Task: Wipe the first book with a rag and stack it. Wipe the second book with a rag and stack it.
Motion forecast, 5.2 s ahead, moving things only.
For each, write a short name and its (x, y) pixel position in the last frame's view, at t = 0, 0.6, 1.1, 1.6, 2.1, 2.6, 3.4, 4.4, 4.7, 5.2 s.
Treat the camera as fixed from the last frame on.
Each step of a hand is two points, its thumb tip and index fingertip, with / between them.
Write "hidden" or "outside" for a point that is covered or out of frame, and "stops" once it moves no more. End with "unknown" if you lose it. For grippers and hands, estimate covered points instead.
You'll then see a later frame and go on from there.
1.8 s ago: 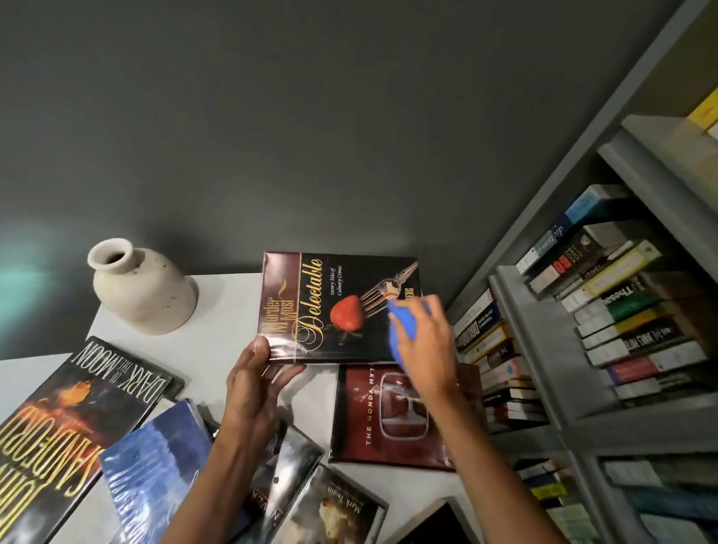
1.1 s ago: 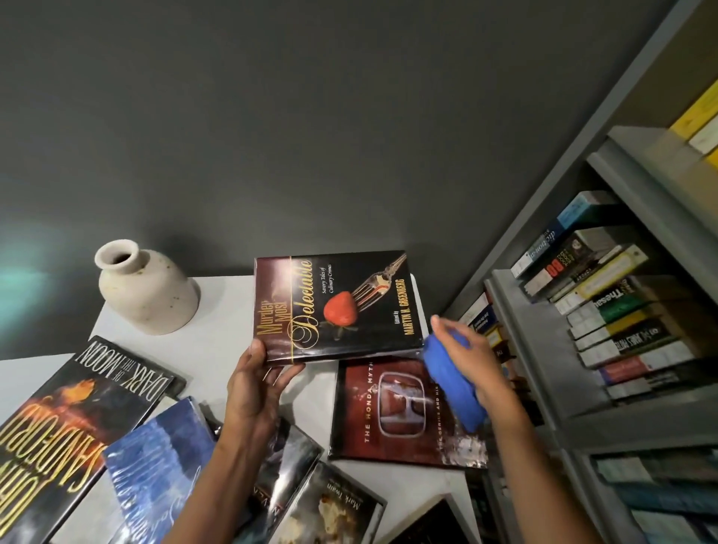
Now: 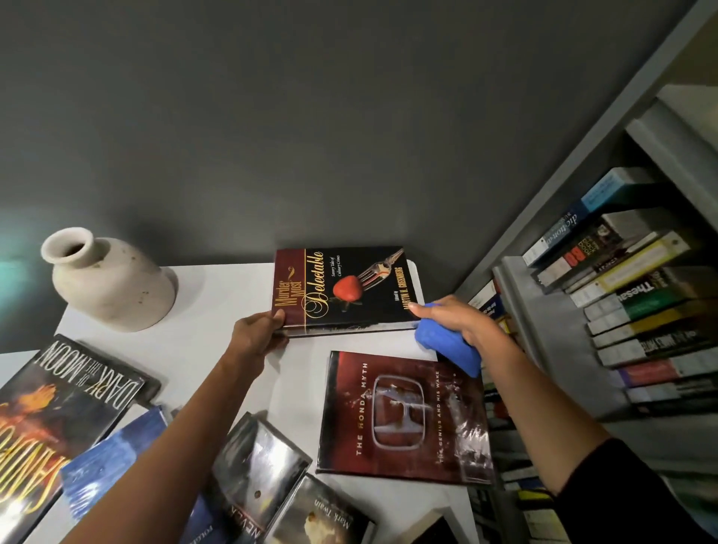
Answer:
black and maroon book with strawberry cover (Delectable): (344, 289) (335, 286) (333, 285) (327, 297) stops
blue rag: (448, 343) (438, 339) (429, 338) (350, 418) outside outside outside outside outside outside
left hand: (282, 312)/(284, 318) (299, 335)/(275, 318) (285, 331)/(269, 309) (135, 440)/(140, 422) outside outside outside unknown
right hand: (408, 305)/(421, 315) (393, 332)/(422, 322) (397, 319)/(416, 305) (292, 393)/(331, 378) outside outside outside outside outside outside

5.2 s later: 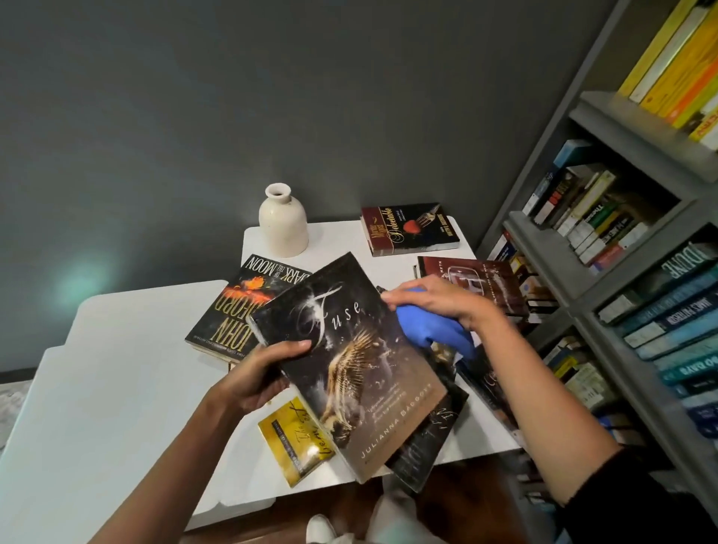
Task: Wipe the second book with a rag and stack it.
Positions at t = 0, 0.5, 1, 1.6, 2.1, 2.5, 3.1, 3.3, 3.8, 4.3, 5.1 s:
dark book with golden wing cover (Fuse): (348, 361) (309, 340) (318, 339) (321, 329) (330, 324) (341, 338) (341, 354) (346, 344) (344, 345) (340, 345) (343, 361)
blue rag: (432, 328) (397, 352) (384, 379) (415, 334) (379, 374) (368, 381) (396, 355) (342, 399) (360, 412) (357, 397) (364, 335)
left hand: (316, 346)/(320, 358) (270, 341)/(281, 333) (270, 340)/(288, 326) (275, 327)/(292, 317) (299, 326)/(305, 314) (297, 322)/(315, 317) (276, 304)/(306, 302) (270, 300)/(309, 299) (269, 306)/(309, 302) (269, 308)/(304, 296) (279, 305)/(316, 296)
right hand: (383, 297)/(386, 308) (382, 350)/(388, 332) (355, 387)/(361, 357) (392, 321)/(404, 315) (353, 377)/(358, 354) (345, 389)/(346, 362) (370, 349)/(377, 335) (324, 414)/(323, 388) (336, 423)/(334, 398) (338, 404)/(338, 378) (339, 336)/(343, 314)

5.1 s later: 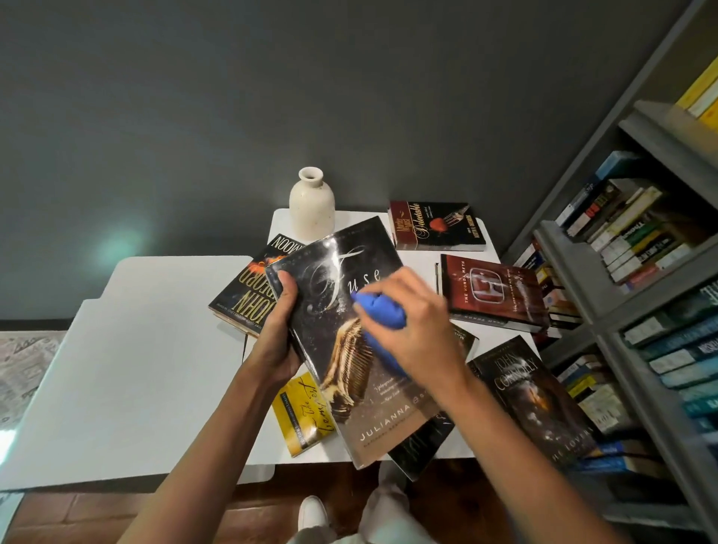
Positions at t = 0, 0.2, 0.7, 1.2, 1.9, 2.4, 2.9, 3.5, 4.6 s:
dark book with golden wing cover (Fuse): (357, 337) (363, 348) (369, 346) (371, 348) (375, 348) (375, 353) (377, 353) (372, 346) (361, 342)
blue rag: (380, 315) (402, 305) (393, 310) (365, 333) (348, 337) (389, 279) (385, 258) (375, 306) (377, 261)
left hand: (303, 275)/(337, 275) (308, 285)/(339, 283) (315, 275)/(343, 276) (315, 269)/(349, 280) (316, 274)/(353, 287) (320, 271)/(352, 281) (330, 274)/(360, 277) (319, 278)/(354, 288) (319, 273)/(347, 280)
right hand: (356, 313)/(362, 293) (378, 294)/(385, 281) (369, 306)/(376, 288) (342, 334)/(347, 313) (329, 340)/(330, 318) (371, 262)/(380, 252) (370, 244)/(378, 236) (355, 302)/(362, 287) (363, 255)/(375, 244)

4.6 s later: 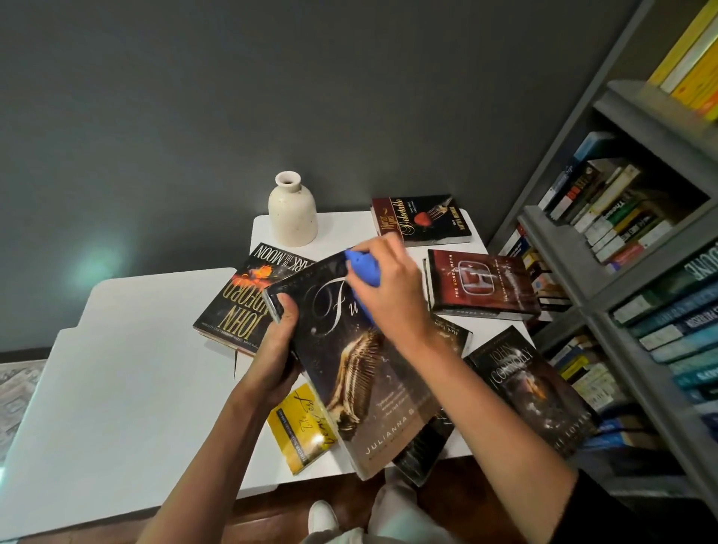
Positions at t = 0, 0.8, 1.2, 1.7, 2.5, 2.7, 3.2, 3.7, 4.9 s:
dark book with golden wing cover (Fuse): (353, 358) (337, 325) (338, 315) (358, 303) (343, 291) (348, 288) (356, 283) (355, 292) (352, 303)
blue rag: (362, 270) (381, 290) (392, 391) (438, 318) (365, 303) (308, 344) (320, 332) (448, 255) (390, 248)
left hand: (301, 293)/(333, 292) (272, 285)/(307, 281) (270, 290)/(301, 282) (278, 265)/(316, 281) (284, 276)/(299, 279) (284, 273)/(303, 280) (300, 288)/(340, 294) (303, 301)/(319, 306) (312, 287)/(299, 274)
right hand: (347, 265)/(359, 252) (370, 271)/(377, 268) (387, 351)/(411, 341) (414, 301)/(433, 283) (350, 300)/(368, 290) (292, 356)/(303, 324) (305, 328)/(317, 299) (446, 228)/(453, 222) (362, 237)/(373, 227)

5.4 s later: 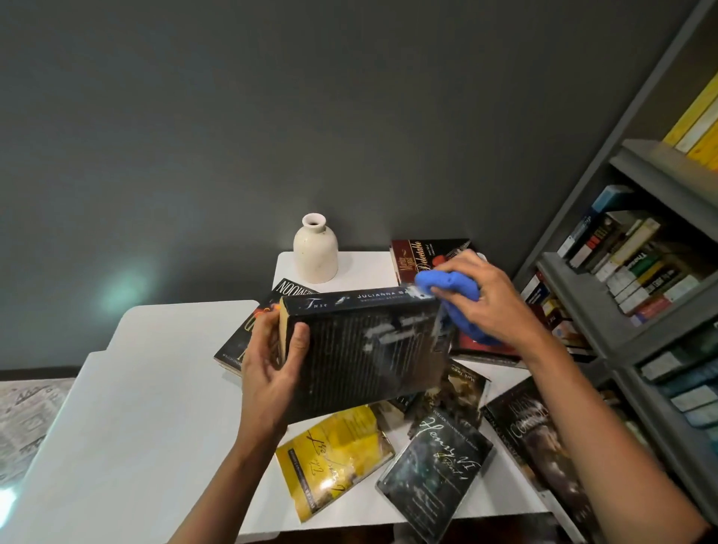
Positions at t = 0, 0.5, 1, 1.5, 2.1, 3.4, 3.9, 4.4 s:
blue rag: (453, 296) (457, 274) (457, 298) (444, 295) (397, 347) (376, 309) (403, 304) (414, 297)
left hand: (307, 324)/(304, 318) (281, 290)/(300, 299) (282, 300)/(297, 316) (285, 306)/(303, 313) (274, 297)/(294, 312) (289, 300)/(310, 309) (290, 294)/(312, 311) (290, 287)/(305, 306)
right hand: (432, 288)/(429, 279) (442, 241)/(438, 245) (453, 270)/(449, 260) (430, 289)/(438, 281) (384, 349)/(387, 334) (360, 313)/(368, 303) (385, 306)/(391, 298) (400, 295)/(405, 290)

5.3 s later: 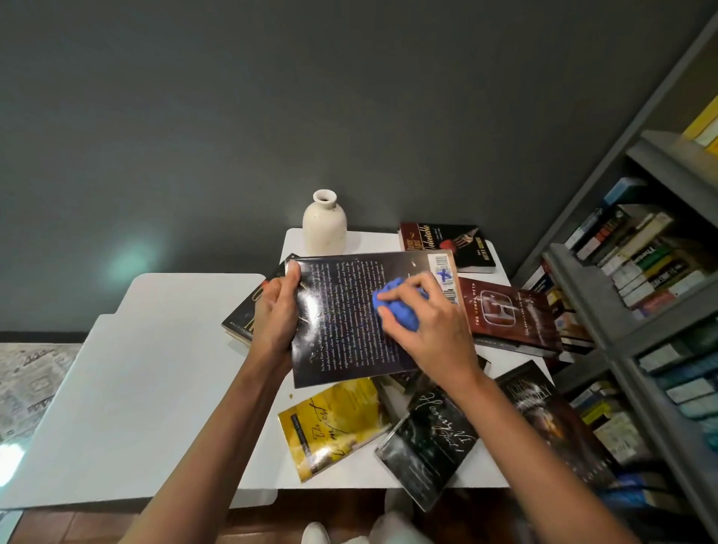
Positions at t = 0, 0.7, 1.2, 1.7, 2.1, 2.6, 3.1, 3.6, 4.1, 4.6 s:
dark book with golden wing cover (Fuse): (378, 317) (392, 321) (393, 326) (393, 333) (392, 326) (375, 310) (365, 305) (410, 325) (398, 338) (380, 293)
blue rag: (396, 306) (348, 309) (344, 291) (328, 265) (363, 274) (381, 320) (411, 299) (442, 285) (462, 300) (453, 325)
left hand: (296, 262)/(310, 279) (313, 253)/(319, 268) (313, 270)/(330, 274) (308, 277)/(332, 277) (313, 271)/(330, 276) (288, 271)/(311, 279) (295, 261)/(308, 278) (319, 260)/(318, 288) (365, 335)/(363, 302) (349, 305)/(356, 290)
right hand: (380, 306)/(382, 296) (331, 319)/(332, 304) (327, 291)/(332, 282) (314, 258)/(322, 256) (352, 267)/(356, 264) (367, 323)/(370, 313) (377, 357)/(387, 296) (419, 319)/(418, 306) (451, 335)/(432, 295) (427, 334)/(417, 312)

